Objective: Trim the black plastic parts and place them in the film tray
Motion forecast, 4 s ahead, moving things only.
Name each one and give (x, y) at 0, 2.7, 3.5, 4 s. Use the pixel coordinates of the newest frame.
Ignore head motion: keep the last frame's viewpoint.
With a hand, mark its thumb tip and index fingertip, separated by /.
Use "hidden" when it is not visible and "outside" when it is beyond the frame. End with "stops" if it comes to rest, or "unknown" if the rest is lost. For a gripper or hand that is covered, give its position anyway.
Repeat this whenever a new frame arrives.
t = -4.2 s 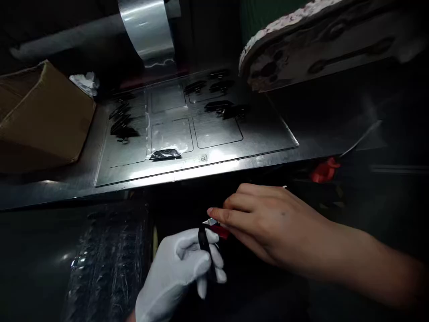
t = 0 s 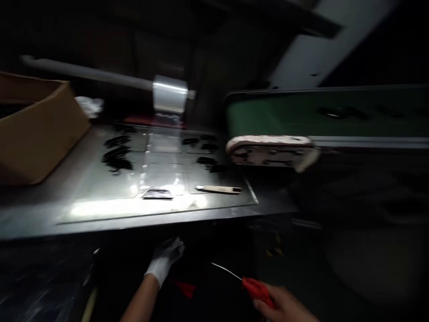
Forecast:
beige craft knife: (219, 190) (217, 187) (183, 183) (210, 181)
black plastic part: (173, 248) (162, 179) stops
black plastic part: (158, 194) (158, 194) (158, 194) (167, 192)
left hand: (179, 239)/(180, 239) (114, 204)/(116, 198) (145, 182)/(148, 180) (159, 189)/(171, 190)

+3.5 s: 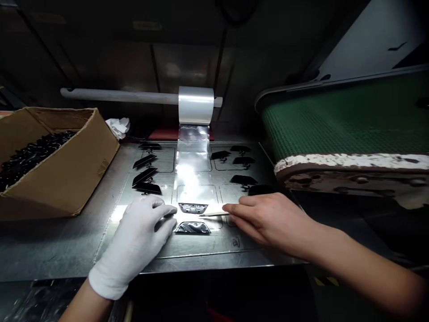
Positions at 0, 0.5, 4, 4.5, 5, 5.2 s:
beige craft knife: (218, 214) (248, 209) (259, 217) stops
black plastic part: (193, 208) (193, 208) (202, 198) (199, 210) (195, 224) (194, 230)
black plastic part: outside outside outside (423, 111) (413, 99) (228, 284)
clear protective film strip: (193, 170) (193, 170) (193, 156) (192, 166) (191, 176) (191, 181)
left hand: (176, 217)/(178, 211) (193, 230)/(205, 227) (208, 208)/(222, 204) unknown
right hand: (234, 216)/(229, 214) (277, 228)/(265, 209) unknown

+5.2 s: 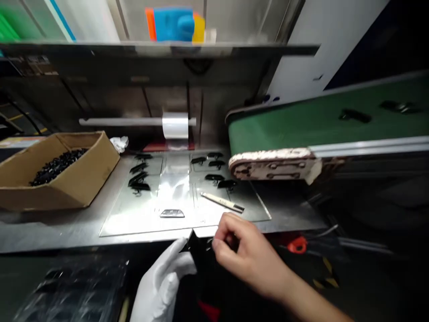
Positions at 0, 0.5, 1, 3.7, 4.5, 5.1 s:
beige craft knife: (223, 202) (223, 202) (223, 202) (208, 236) (203, 295) (200, 303)
black plastic part: (196, 250) (182, 294) (188, 297) (170, 279) (187, 305) (186, 305)
left hand: (174, 267)/(183, 241) (175, 296)/(190, 271) (183, 302)/(197, 273) (165, 283)/(175, 260) (182, 306)/(199, 273) (181, 301)/(198, 274)
right hand: (225, 236)/(230, 243) (195, 275)/(198, 283) (201, 281)/(199, 290) (217, 242)/(205, 234) outside/(207, 305) outside/(211, 311)

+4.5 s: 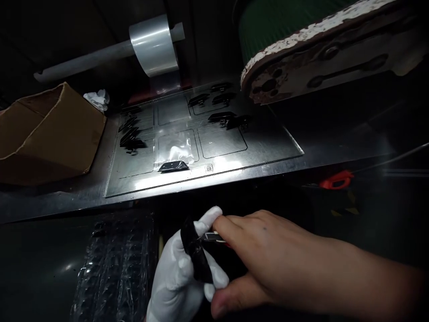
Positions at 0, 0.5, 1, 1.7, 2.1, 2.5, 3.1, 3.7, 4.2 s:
beige craft knife: (214, 238) (214, 243) (216, 243) (230, 223) (228, 220) (229, 221) (221, 212) (221, 235) (221, 235)
black plastic part: (196, 250) (194, 250) (196, 241) (225, 250) (222, 248) (219, 249) (200, 240) (191, 234) (192, 236)
left hand: (185, 255)/(207, 220) (185, 250)/(206, 221) (190, 240)/(204, 221) (227, 248)/(234, 234) (230, 245)/(234, 236) (221, 243)/(233, 248) (200, 238)/(205, 227) (191, 233)/(193, 221) (195, 237)/(191, 224)
right hand: (211, 319)/(219, 248) (203, 299)/(226, 250) (206, 286)/(228, 252) (247, 225)/(228, 211) (241, 224)/(228, 212) (242, 220)/(236, 218) (236, 218)/(233, 220) (236, 239)/(228, 236) (242, 242)/(222, 225)

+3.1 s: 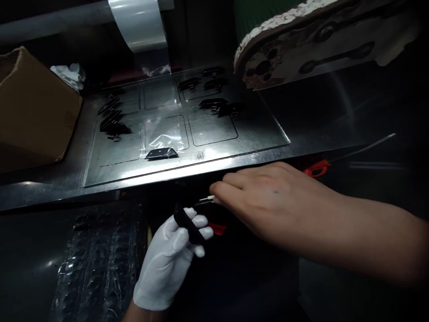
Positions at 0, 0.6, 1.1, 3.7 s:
beige craft knife: (210, 199) (209, 220) (209, 221) (248, 130)
black plastic part: (188, 225) (180, 220) (180, 221) (207, 206)
left hand: (189, 223)/(194, 213) (179, 219)/(182, 207) (183, 222)/(180, 210) (208, 203)/(208, 202)
right hand: (225, 203)/(222, 205) (224, 223)/(217, 220) (230, 225)/(211, 211) unknown

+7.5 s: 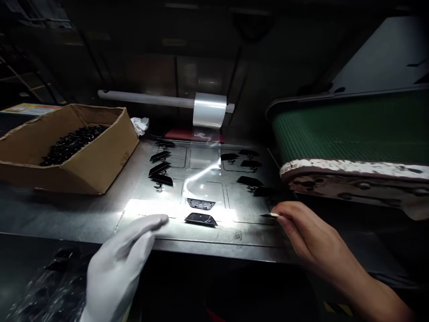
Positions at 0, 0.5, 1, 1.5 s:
beige craft knife: (274, 216) (193, 207) (254, 220) (252, 211)
black plastic part: (200, 219) (200, 219) (200, 219) (196, 234)
left hand: (159, 226)/(161, 209) (180, 209)/(177, 213) (184, 211)/(188, 205) (192, 235)/(202, 241)
right hand: (274, 218)/(269, 211) (203, 208)/(198, 205) (275, 227)/(257, 216) (277, 226)/(262, 209)

